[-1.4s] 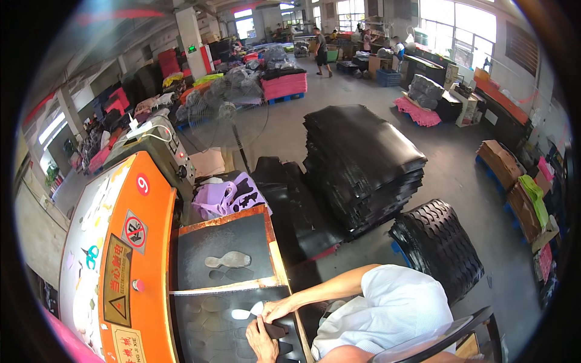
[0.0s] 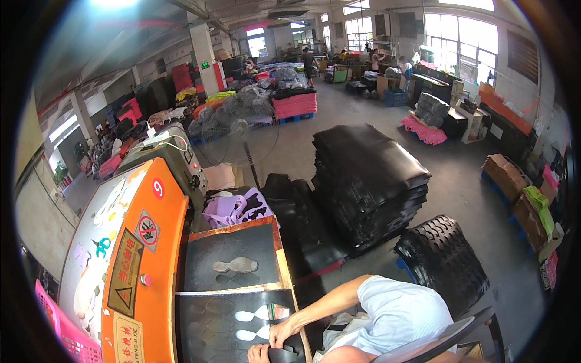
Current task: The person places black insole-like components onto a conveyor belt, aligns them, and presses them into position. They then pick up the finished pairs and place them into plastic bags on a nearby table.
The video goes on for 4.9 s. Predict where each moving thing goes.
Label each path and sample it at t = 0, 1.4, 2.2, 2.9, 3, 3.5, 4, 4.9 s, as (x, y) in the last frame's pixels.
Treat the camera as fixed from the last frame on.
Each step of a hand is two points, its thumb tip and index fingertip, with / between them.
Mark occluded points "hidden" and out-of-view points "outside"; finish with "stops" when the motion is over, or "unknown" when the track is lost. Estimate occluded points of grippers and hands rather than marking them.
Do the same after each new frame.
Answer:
stack of black insole pieces: (282, 355) outside outside outside outside outside outside outside
left hand: (268, 350)/(264, 338) outside/(267, 354) outside outside outside outside outside outside
right hand: (282, 351)/(276, 353) outside outside outside outside outside outside outside

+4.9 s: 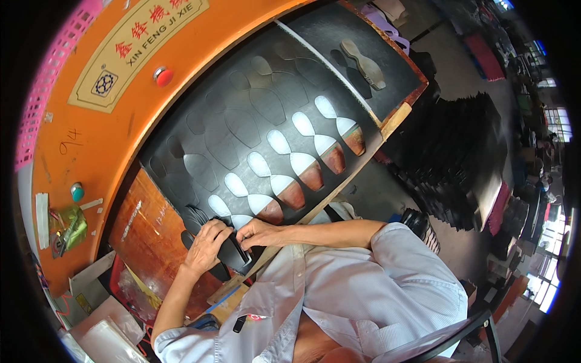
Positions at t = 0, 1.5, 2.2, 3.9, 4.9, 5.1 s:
stack of black insole pieces: (224, 245) (272, 129) (342, 119) (295, 148) (263, 110) (276, 105)
black sheet with insole cutouts: (254, 141) (285, 126) (279, 126) (262, 129) stops
left hand: (227, 254)/(231, 228) (290, 128)/(282, 106) (339, 131)/(364, 113) (300, 162)/(314, 132) (286, 114)/(279, 92) (286, 103)/(277, 88)
right hand: (242, 250)/(240, 251) (377, 138)/(380, 129) (361, 127)/(353, 140) (316, 172)/(315, 174) (328, 172)/(330, 168) (323, 162)/(328, 151)

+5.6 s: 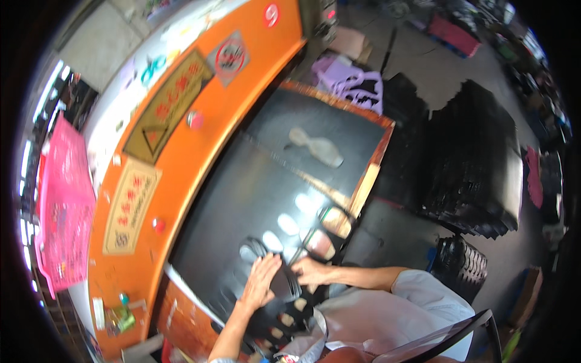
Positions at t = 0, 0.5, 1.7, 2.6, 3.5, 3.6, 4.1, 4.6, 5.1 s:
stack of black insole pieces: (275, 272) (273, 272) (184, 274) (182, 281) (208, 284) (179, 285) (247, 318) (197, 305) (219, 302)
left hand: (276, 290)/(282, 262) (271, 287)/(275, 260) (199, 270)/(190, 259) (195, 278)/(189, 270) (222, 292)/(213, 277) (193, 286)/(191, 278) (248, 327)/(247, 309) (210, 311)/(201, 295) (231, 308)/(230, 292)
right hand: (293, 282)/(290, 281) (286, 278)/(281, 279) (282, 298)/(282, 296) (283, 296)/(284, 293) (271, 310)/(274, 306) (266, 318)/(269, 315) (264, 324)/(264, 324) (262, 322)/(264, 319) (236, 322)/(223, 294)

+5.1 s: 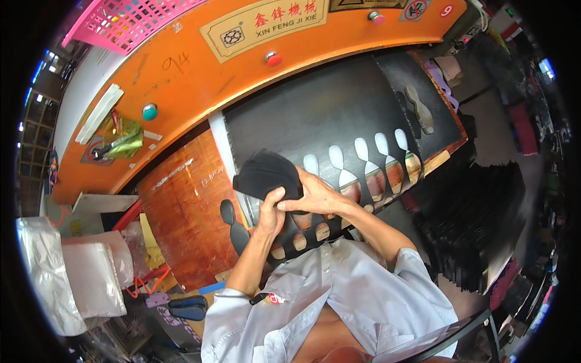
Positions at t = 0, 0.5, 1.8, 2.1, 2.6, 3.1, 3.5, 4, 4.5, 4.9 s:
stack of black insole pieces: (268, 177) (284, 169) (300, 176) (295, 186) (248, 237) (221, 242) (220, 237) (211, 231) stops
left hand: (277, 190)/(278, 175) (259, 161)/(257, 152) (286, 175)/(283, 167) (262, 180)/(268, 175) (241, 234)/(249, 227) (221, 237)/(217, 232) (226, 228)/(206, 220) (230, 243)/(214, 240) (228, 192)/(232, 202) (229, 195)/(229, 210)
right hand: (282, 207)/(280, 170) (296, 184)/(296, 160) (309, 184)/(291, 163) (311, 186)/(289, 177) (266, 243)/(243, 248) (296, 217)/(292, 209) (300, 221)/(297, 216) (367, 180)/(368, 176) (405, 136)/(405, 139) (393, 121)/(399, 127)

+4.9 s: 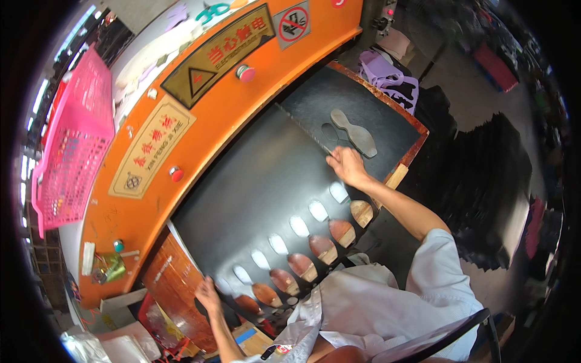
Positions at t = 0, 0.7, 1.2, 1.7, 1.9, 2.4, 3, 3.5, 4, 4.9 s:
black sheet with insole cutouts: (263, 204) (253, 204) (253, 204) (253, 204) (253, 204) (253, 204) (227, 183) (222, 174) (228, 198) (229, 200)
metal insole-shaped cutting die: (355, 133) (349, 129) (300, 159) (168, 269) (155, 269) (136, 257) (136, 257) (136, 257) (136, 257) (164, 225)
sliding wooden press tray: (174, 286) (174, 286) (174, 286) (174, 286) (174, 286) (174, 286) (164, 253) (157, 253) (161, 286) (168, 277)
left hand: (209, 277)/(212, 289) (207, 282)/(205, 286) (209, 279)/(207, 281) (221, 280)/(221, 289) (222, 281)/(222, 288) (230, 296)/(227, 292) (193, 256)/(190, 256) (183, 248)/(183, 250) (201, 265)/(192, 259) (220, 276)/(210, 271)
right hand: (329, 159)/(338, 162) (342, 150)/(344, 127) (289, 183)/(290, 160) (217, 267)/(210, 251) (209, 265)/(202, 249) (212, 247)/(211, 233) (250, 96)/(257, 103) (233, 214)/(234, 210) (244, 225)/(243, 217) (220, 246)/(213, 226)

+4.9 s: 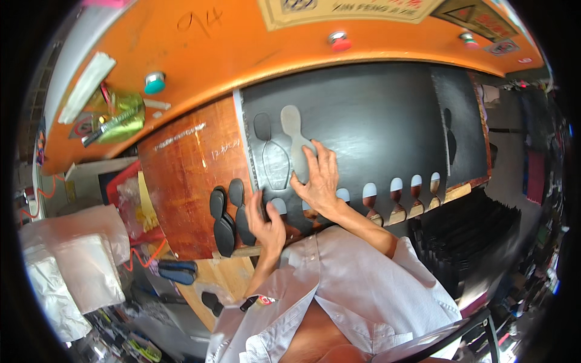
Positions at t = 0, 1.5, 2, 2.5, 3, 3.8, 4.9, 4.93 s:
black sheet with insole cutouts: (345, 136) (344, 123) (352, 164) (352, 164) (359, 146) (359, 160) stops
metal insole-shaped cutting die: (298, 143) hidden (299, 158) (330, 172) (325, 133) hidden (358, 154) (363, 156)
sliding wooden press tray: (191, 177) (171, 180) (194, 195) (194, 195) (184, 184) (201, 192) stops
left hand: (269, 206)/(257, 194) (248, 156)/(240, 149) (285, 179)/(274, 158) (297, 200)/(288, 183) (305, 205)/(305, 200) (297, 141)/(297, 152) (324, 189)/(316, 169) (324, 192)/(316, 173)
right hand: (294, 175)/(305, 149) (369, 156)/(374, 152) (296, 170)/(311, 143) (326, 193)/(336, 168) (342, 138)/(352, 122) (385, 147)/(389, 138) (353, 182)/(355, 158) (358, 184)/(365, 158)

